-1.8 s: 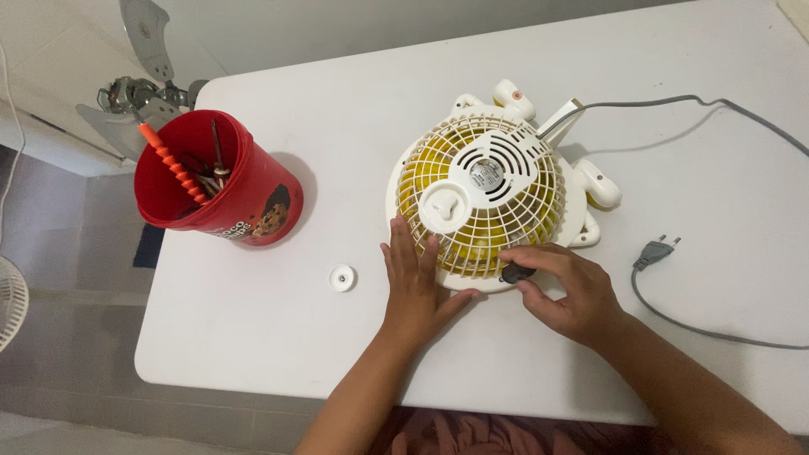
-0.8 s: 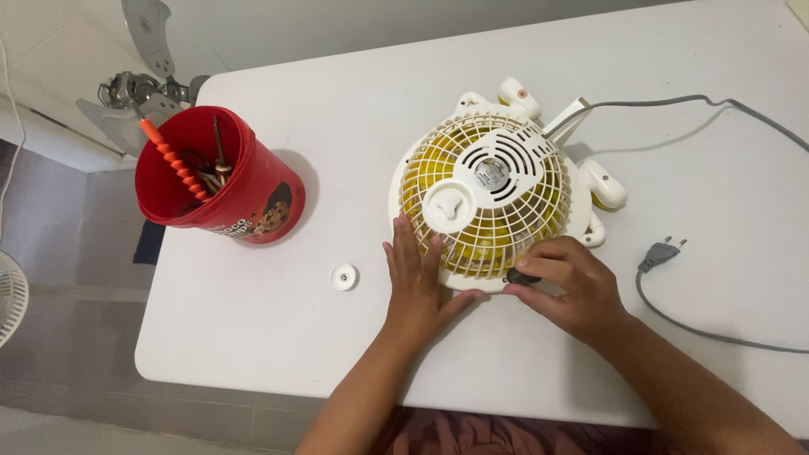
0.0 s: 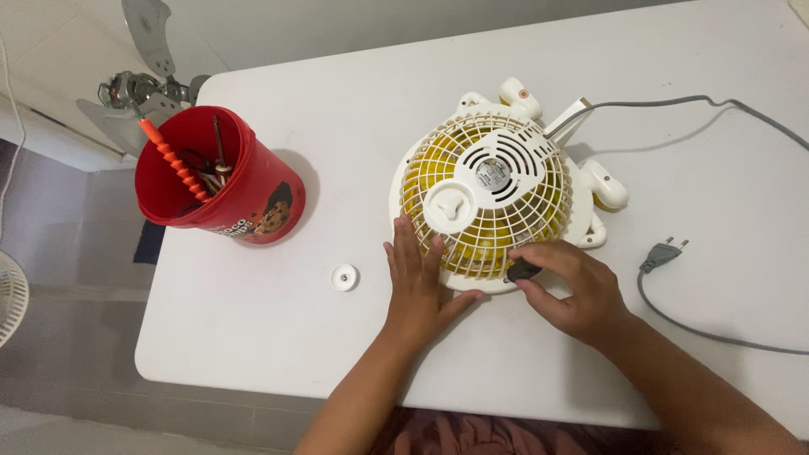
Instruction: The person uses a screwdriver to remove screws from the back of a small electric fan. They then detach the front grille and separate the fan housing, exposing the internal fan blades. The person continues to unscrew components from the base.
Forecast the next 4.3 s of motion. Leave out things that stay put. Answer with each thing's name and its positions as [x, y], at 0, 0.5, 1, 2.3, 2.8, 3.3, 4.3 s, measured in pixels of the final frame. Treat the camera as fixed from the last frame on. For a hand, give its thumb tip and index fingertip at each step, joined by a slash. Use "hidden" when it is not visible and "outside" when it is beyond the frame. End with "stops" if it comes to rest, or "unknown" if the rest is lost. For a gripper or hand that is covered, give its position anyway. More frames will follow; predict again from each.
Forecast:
right hand: [519, 284]/[530, 254] [512, 290]/[526, 261] [509, 300]/[525, 265] [505, 299]/[521, 264] [516, 286]/[527, 259] [529, 281]/[527, 264] [522, 282]/[534, 257]

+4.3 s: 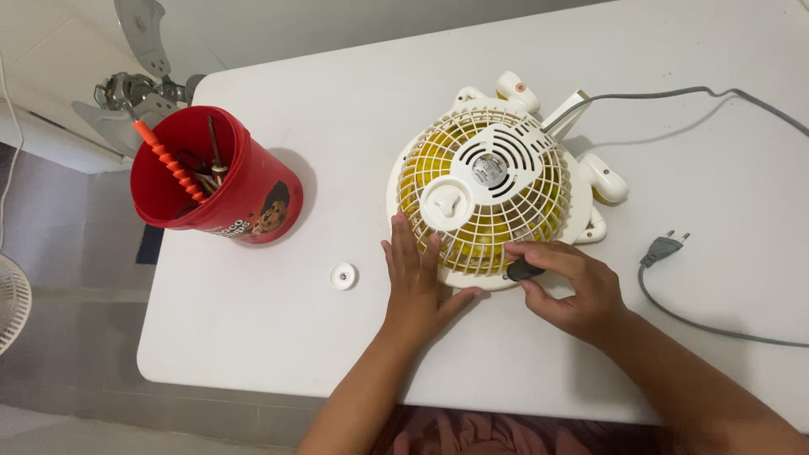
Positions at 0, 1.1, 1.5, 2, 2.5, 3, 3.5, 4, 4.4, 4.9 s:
right hand: [522, 279]/[533, 254] [525, 282]/[530, 252] [511, 290]/[524, 246] [524, 278]/[535, 247] stops

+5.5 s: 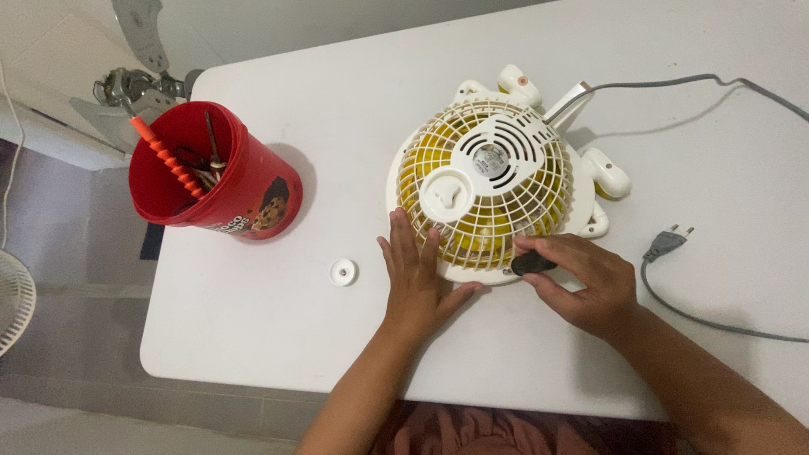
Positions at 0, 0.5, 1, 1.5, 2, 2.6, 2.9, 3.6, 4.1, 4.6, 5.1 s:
small black and yellow screwdriver: [530, 263] [554, 276] [467, 316] [493, 293] [489, 291] [463, 308] [506, 317] stops
American flag handle screwdriver: [216, 161] [216, 161] [216, 161] [216, 161] [207, 159] [182, 155] [509, 279] [635, 266] [688, 245] [643, 247] [642, 249]
left hand: [484, 291]/[436, 229] [477, 286]/[432, 219] [245, 232]/[209, 202] [164, 177]/[149, 163] [205, 148]/[205, 136] [114, 168]/[111, 163] [388, 281]/[390, 268] [501, 299]/[498, 284] [456, 273]/[445, 259] [438, 249]/[392, 216] [444, 250]/[399, 213]
right hand: [524, 279]/[536, 239] [559, 281]/[571, 240] [498, 327]/[477, 307] [502, 300]/[488, 284] [498, 294]/[486, 279] [492, 320]/[479, 303] [529, 322]/[516, 265] [619, 269]/[606, 255] [659, 239]/[658, 235] [615, 250]/[614, 241] [609, 252]/[610, 242]

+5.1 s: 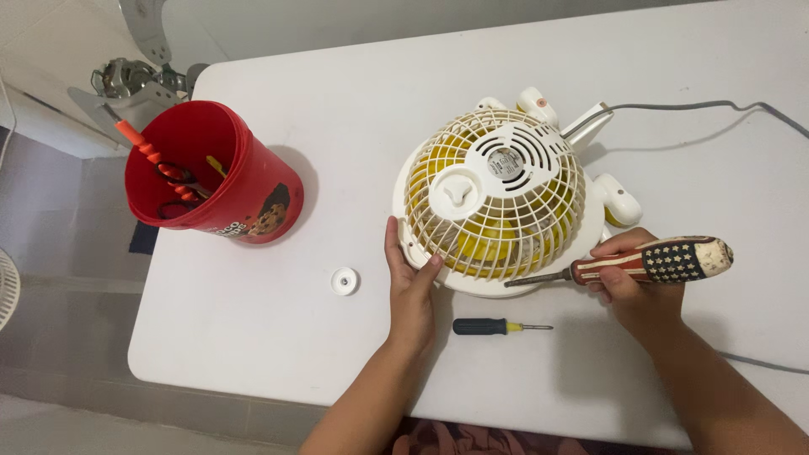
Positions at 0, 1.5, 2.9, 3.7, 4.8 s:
small white fan with yellow blades: [497, 198] [498, 198] [515, 191] stops
American flag handle screwdriver: [632, 264] [634, 271] [639, 287] [641, 286] [621, 253]
left hand: [441, 258]/[397, 218] [442, 258]/[401, 218] [449, 265]/[397, 220] [499, 302]/[492, 285] [339, 279]/[332, 257]
right hand: [601, 266]/[602, 256] [600, 271]/[603, 259] [603, 289]/[615, 270] [627, 283]/[621, 266] [639, 257]/[634, 254]

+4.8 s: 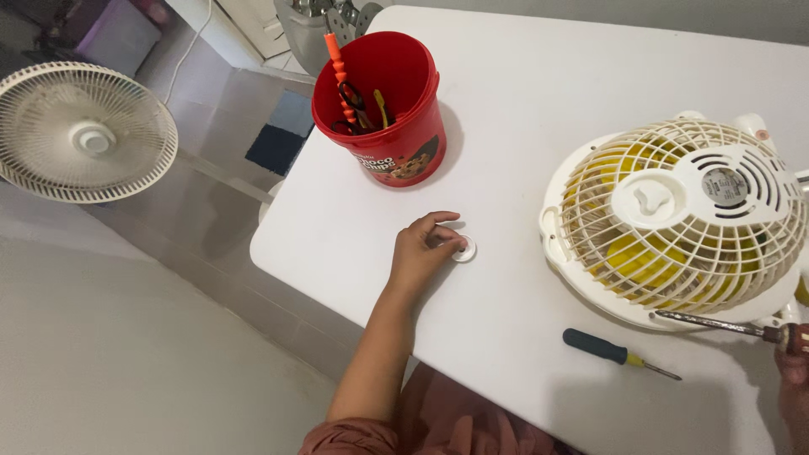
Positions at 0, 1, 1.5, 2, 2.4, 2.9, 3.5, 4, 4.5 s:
small white fan with yellow blades: [676, 221] [676, 221] [676, 221] [676, 221] [676, 221] [669, 221] [672, 217] [681, 198] [684, 187]
small black and yellow screwdriver: [614, 353] [614, 353] [623, 343] [622, 342] [664, 354] outside outside outside hidden
American flag handle screwdriver: [777, 334] outside outside outside outside stops
left hand: [462, 244]/[460, 221] [534, 250]/[533, 226] [647, 385]/[672, 342] [649, 365]/[667, 338] [740, 394]/[756, 355] [714, 265]/[695, 161] [675, 235]/[691, 138] [723, 182]/[713, 112] [767, 232]/[790, 168]
right hand: [792, 346]/[783, 341] outside outside outside [754, 393]/[738, 359] outside outside outside outside

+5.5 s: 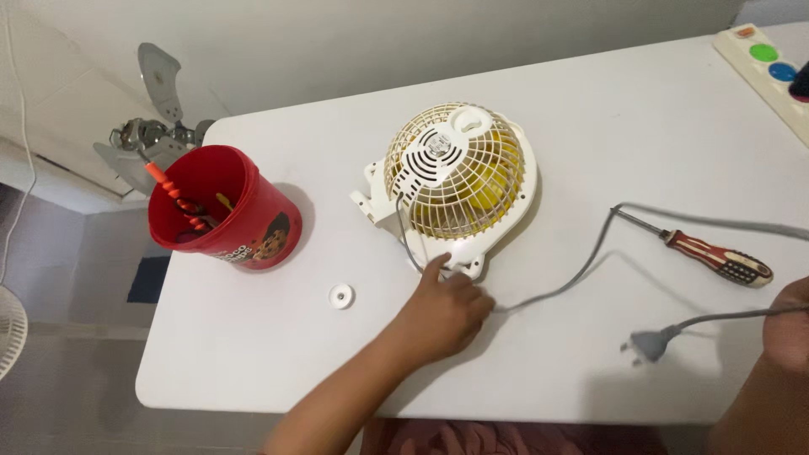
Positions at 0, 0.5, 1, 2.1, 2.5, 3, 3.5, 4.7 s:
small white fan with yellow blades: [453, 181] [453, 181] [453, 181] [464, 193] [491, 202] stops
small black and yellow screwdriver: hidden [649, 222] [505, 352] [517, 249] [486, 270] [473, 281] [466, 288] hidden
grey power cord with plug: [670, 216] [457, 371] [454, 355] [432, 370] stops
left hand: [477, 313]/[479, 308] [409, 322]/[405, 295] [448, 355]/[447, 335] [440, 303]/[416, 265] [437, 297]/[425, 260] stops
right hand: [757, 254]/[781, 269] [560, 252]/[597, 255] [512, 336]/[496, 337] [509, 265]/[518, 227] [485, 288]/[490, 251] [477, 296]/[476, 267] [472, 308]/[469, 281] [477, 300]/[464, 286]

